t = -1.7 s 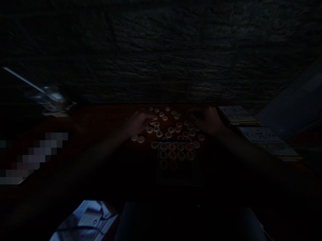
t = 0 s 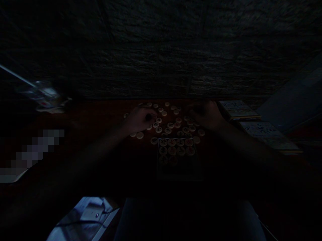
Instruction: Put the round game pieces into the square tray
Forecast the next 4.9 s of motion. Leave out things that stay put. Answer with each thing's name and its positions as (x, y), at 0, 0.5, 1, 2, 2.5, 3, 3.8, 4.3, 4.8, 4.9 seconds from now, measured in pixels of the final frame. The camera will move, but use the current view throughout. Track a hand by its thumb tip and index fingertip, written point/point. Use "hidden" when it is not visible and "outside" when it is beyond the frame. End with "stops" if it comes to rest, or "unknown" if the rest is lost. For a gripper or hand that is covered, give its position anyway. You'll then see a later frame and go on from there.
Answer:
left hand: (154, 118)/(158, 119) (155, 119)/(157, 118) (146, 109)/(150, 108) (133, 103)/(136, 102) (127, 105)/(132, 104) (130, 111)/(131, 113) (148, 122)/(149, 122) (145, 116)/(149, 118) (144, 113)/(148, 114) (145, 111)/(148, 113)
right hand: (190, 110)/(185, 110) (190, 110)/(185, 110) (191, 109)/(187, 109) (193, 102)/(191, 106) (193, 104)/(190, 106) (192, 104)/(191, 110) (193, 106)/(191, 108) (194, 107)/(190, 109) stops

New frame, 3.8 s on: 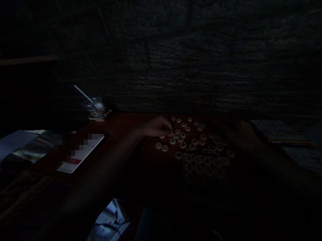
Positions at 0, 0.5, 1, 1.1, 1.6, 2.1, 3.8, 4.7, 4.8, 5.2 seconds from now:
left hand: (172, 135)/(174, 135) (169, 129)/(173, 132) (169, 126)/(172, 128) (169, 125)/(172, 127) (178, 127)/(185, 125) (176, 127)/(179, 128) (172, 122)/(177, 123) (170, 116)/(174, 116) (167, 113)/(171, 112) (163, 115)/(167, 114)
right hand: (219, 123)/(216, 125) (220, 124)/(215, 126) (218, 125)/(215, 125) (218, 126)/(214, 126) (193, 132)/(184, 126) (195, 136)/(189, 136) (205, 132)/(196, 132) (208, 129)/(203, 130) (208, 129)/(203, 129) (211, 125)/(207, 124)

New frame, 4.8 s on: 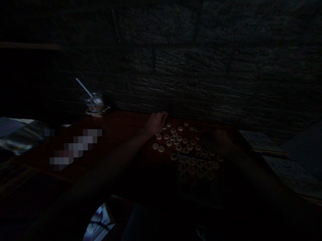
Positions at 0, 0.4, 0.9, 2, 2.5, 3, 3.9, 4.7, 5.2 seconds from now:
round wooden game piece: hidden hidden hidden hidden hidden hidden (161, 127) (169, 119) (202, 134)
left hand: (165, 117)/(169, 116) (161, 118)/(165, 117) (164, 124)/(167, 126) (164, 121)/(166, 122) (165, 119)/(164, 123) (156, 119)/(158, 118) (163, 130)/(163, 129) (172, 120)/(172, 118) (206, 134)/(204, 129)
right hand: (202, 135)/(197, 134) (205, 132)/(201, 130) (195, 131)/(191, 134) (198, 134)/(197, 134) (197, 132)/(196, 130) (198, 124)/(195, 124) (195, 128)/(192, 126) (212, 119)/(208, 120) (206, 133)/(200, 129)

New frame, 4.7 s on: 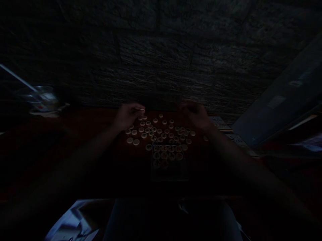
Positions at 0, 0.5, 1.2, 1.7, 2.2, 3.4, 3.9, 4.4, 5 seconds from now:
round wooden game piece: (142, 111) (172, 122) (169, 128) (168, 127) (169, 128) (168, 127) (170, 127) (167, 125) (169, 127)
left hand: (145, 112)/(145, 110) (175, 122)/(174, 118) (169, 131)/(172, 125) (168, 128)/(170, 124) (170, 132)/(172, 122) (169, 131)/(171, 122) (170, 133)/(172, 127) (169, 129)/(169, 121) (170, 129)/(172, 126)
right hand: (180, 109)/(178, 110) (175, 121)/(171, 119) (167, 128)/(168, 130) (168, 131)/(168, 129) (167, 127)/(166, 128) (168, 129)/(167, 125) (167, 129)/(168, 130) (169, 129)/(167, 123) (169, 134)/(167, 126)

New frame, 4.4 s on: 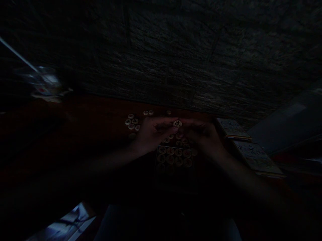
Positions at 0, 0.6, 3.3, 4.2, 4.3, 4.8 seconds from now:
left hand: (179, 129)/(180, 120) (181, 129)/(183, 125) (166, 110)/(167, 109) (179, 125)/(180, 127) (179, 127)/(180, 126) (180, 129)/(180, 129)
right hand: (179, 129)/(177, 122) (179, 134)/(176, 126) (125, 85)/(131, 95) (176, 133)/(174, 122) (175, 133)/(174, 122) (177, 135)/(175, 122)

